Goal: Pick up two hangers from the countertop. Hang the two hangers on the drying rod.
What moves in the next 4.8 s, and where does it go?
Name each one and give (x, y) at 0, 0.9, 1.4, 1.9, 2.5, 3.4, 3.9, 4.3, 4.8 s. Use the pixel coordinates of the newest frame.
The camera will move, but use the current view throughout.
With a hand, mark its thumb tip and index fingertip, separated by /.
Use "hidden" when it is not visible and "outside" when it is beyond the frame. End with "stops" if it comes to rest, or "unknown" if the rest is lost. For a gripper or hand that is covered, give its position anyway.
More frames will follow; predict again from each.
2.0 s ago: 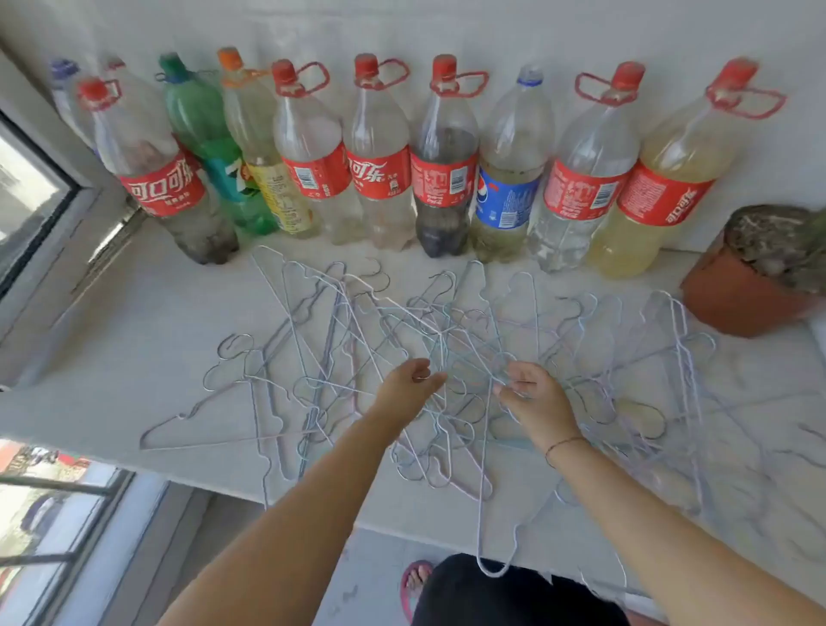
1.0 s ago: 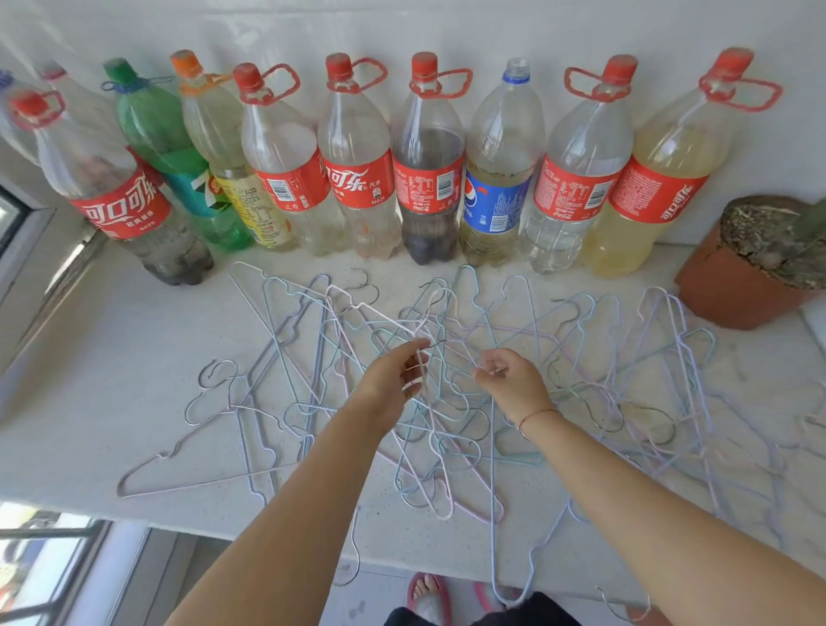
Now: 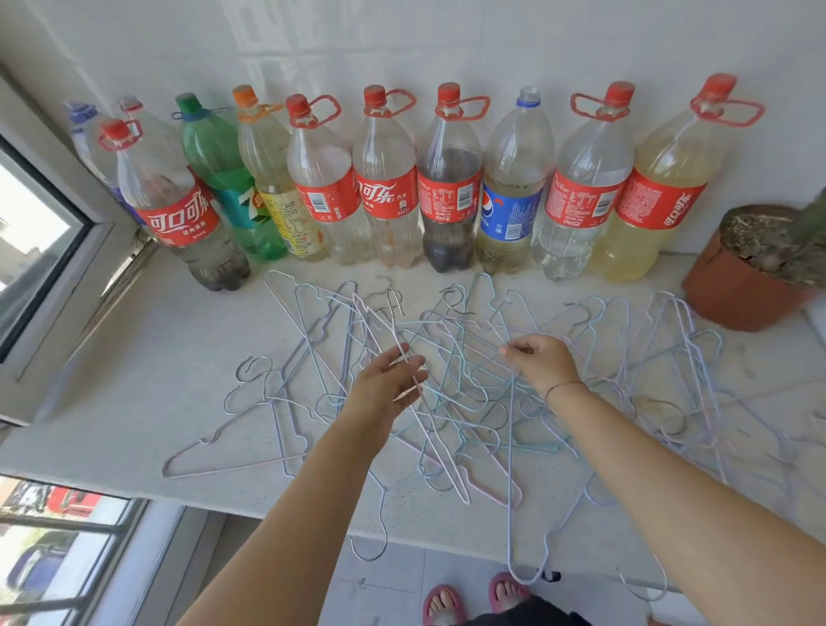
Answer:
pale pink wire hanger: (407, 387) outside hidden hidden hidden hidden hidden hidden hidden
white wire hanger: (484, 355) (373, 483) hidden hidden hidden hidden hidden hidden hidden
left hand: (421, 364)/(414, 345) outside/(212, 572) unknown
right hand: (501, 348)/(502, 348) (341, 471)/(322, 466) unknown

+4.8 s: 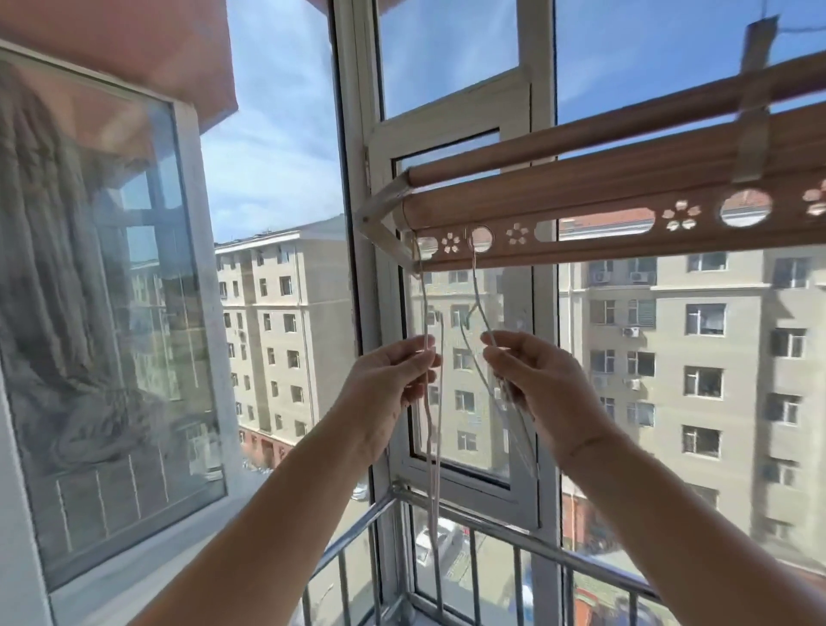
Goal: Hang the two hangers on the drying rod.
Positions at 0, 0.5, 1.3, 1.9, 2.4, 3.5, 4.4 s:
pale pink wire hanger: (431, 385) (451, 379) (431, 386) (343, 385) (329, 416) (417, 465) (414, 401)
white wire hanger: (493, 361) (506, 366) (499, 387) (494, 392) (505, 395) (421, 389) (421, 389)
left hand: (429, 358)/(434, 343) (445, 342)/(453, 329) (411, 385)/(431, 382) (322, 355)/(330, 354) (311, 391)/(315, 392) (360, 374)/(384, 368) (384, 357)/(411, 386)
right hand: (486, 352)/(480, 336) (500, 350)/(497, 333) (488, 364)/(490, 352) (503, 362)/(499, 348) (514, 379)/(517, 359) (407, 397)/(372, 398) (416, 354)/(381, 370)

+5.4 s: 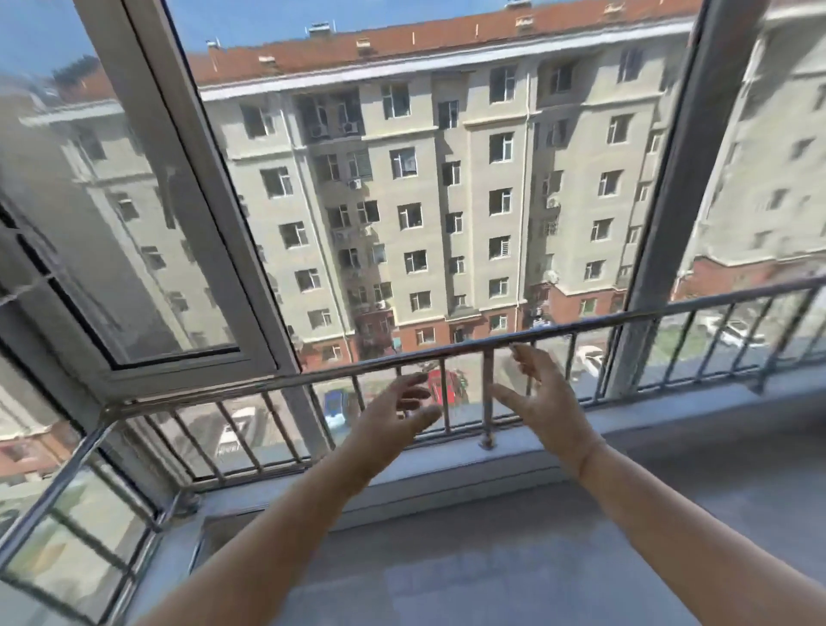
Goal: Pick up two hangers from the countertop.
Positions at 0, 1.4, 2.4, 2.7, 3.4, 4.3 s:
left hand: (441, 403)/(431, 375) outside outside outside outside outside
right hand: (487, 386)/(504, 347) outside outside outside unknown

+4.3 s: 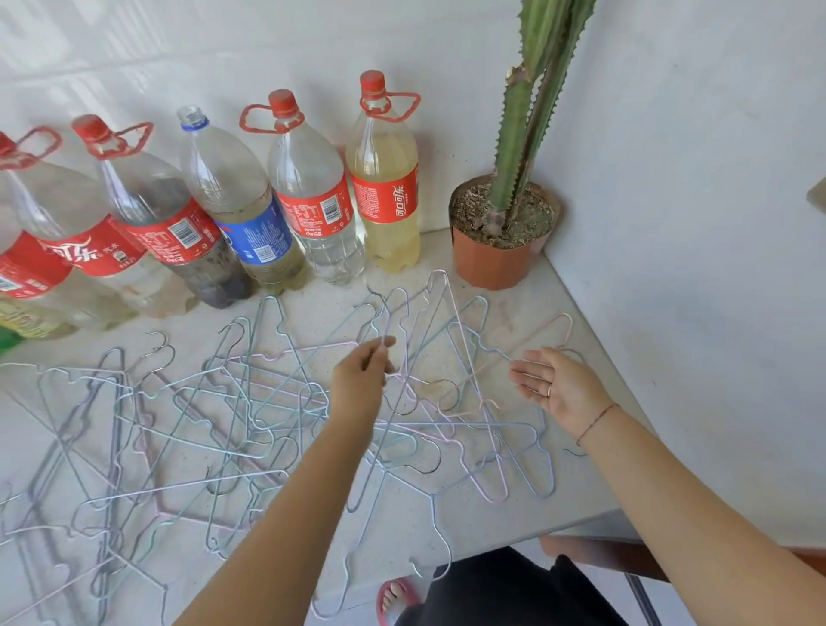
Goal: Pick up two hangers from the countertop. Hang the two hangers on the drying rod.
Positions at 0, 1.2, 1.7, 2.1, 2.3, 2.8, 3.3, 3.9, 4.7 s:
lavender wire hanger: (377, 407) (194, 538) (233, 554) (217, 545) (228, 538) (205, 527) outside hidden hidden
blue-gray wire hanger: hidden (310, 421) (281, 466) (254, 484) (252, 497) (235, 483) (138, 596) outside hidden
left hand: (379, 349)/(395, 338) (197, 469)/(210, 452) (266, 455)/(263, 455) (269, 459)/(251, 451) (270, 460)/(253, 453) (245, 439)/(236, 427) outside/(80, 609) unknown
right hand: (538, 348)/(522, 355) (340, 430)/(350, 436) (291, 416)/(285, 420) (254, 389)/(254, 386) (213, 348)/(204, 341) (234, 429)/(222, 432) (122, 505)/(88, 533) unknown

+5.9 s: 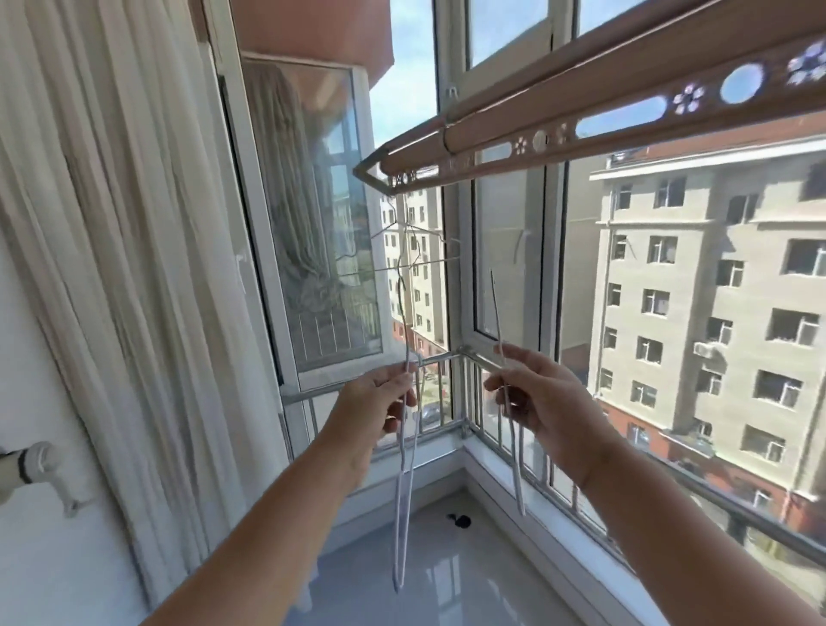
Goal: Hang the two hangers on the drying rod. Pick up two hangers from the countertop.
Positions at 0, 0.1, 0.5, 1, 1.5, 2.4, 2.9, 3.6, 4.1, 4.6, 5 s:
lavender wire hanger: (408, 439) (395, 394) (413, 303) (431, 261) (441, 261) (420, 258) hidden hidden hidden hidden hidden
blue-gray wire hanger: (508, 407) (492, 377) (464, 302) (471, 253) (477, 259) (469, 264) hidden hidden hidden hidden hidden
left hand: (407, 378)/(418, 371) (398, 338)/(409, 333) (409, 256)/(418, 252) (427, 222)/(436, 215) (432, 225)/(439, 224) (463, 347)/(470, 344) (602, 489)/(648, 471) unknown
right hand: (498, 374)/(491, 349) (476, 341)/(473, 318) (441, 273)/(444, 254) (451, 229)/(451, 211) (451, 229)/(456, 217) (504, 343)/(522, 335) (682, 515)/(819, 555) unknown

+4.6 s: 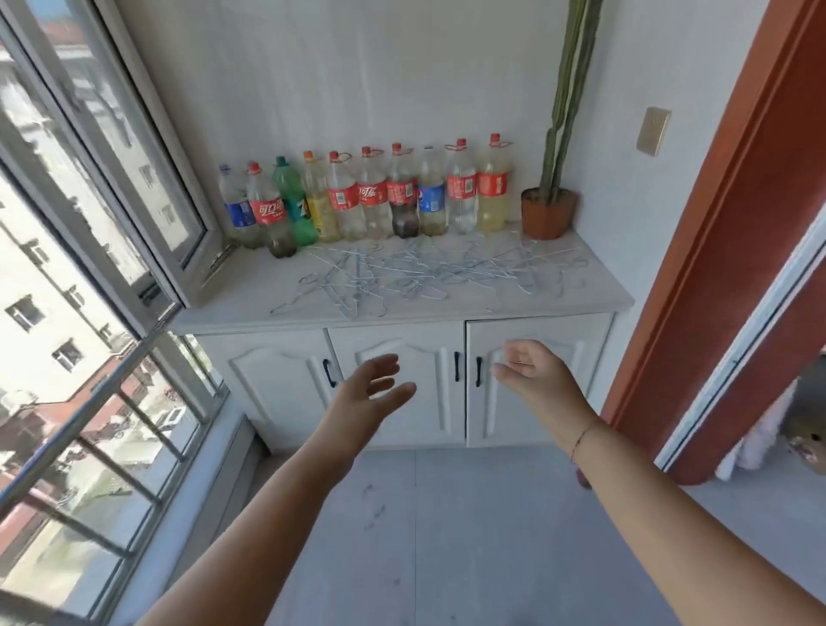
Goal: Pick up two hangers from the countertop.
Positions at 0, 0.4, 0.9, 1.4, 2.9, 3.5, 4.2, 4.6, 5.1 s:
light blue wire hanger: hidden hidden hidden (478, 234) (478, 244) (481, 238) (484, 219) (493, 218) (495, 207)
left hand: (417, 384)/(401, 355) (423, 295)/(414, 282) (414, 246)/(409, 242) (447, 239)/(444, 239) (421, 220)/(425, 218) (419, 230)/(423, 226) (419, 229)/(422, 226) (421, 229)/(425, 225) (420, 222)/(424, 221)
right hand: (491, 363)/(498, 347) (480, 272)/(483, 265) (461, 241)/(463, 241) (495, 245)/(488, 246) (497, 244)/(498, 251) (489, 247)/(492, 248) (489, 236)/(487, 234) (497, 235)/(496, 234) (488, 221)/(499, 214)

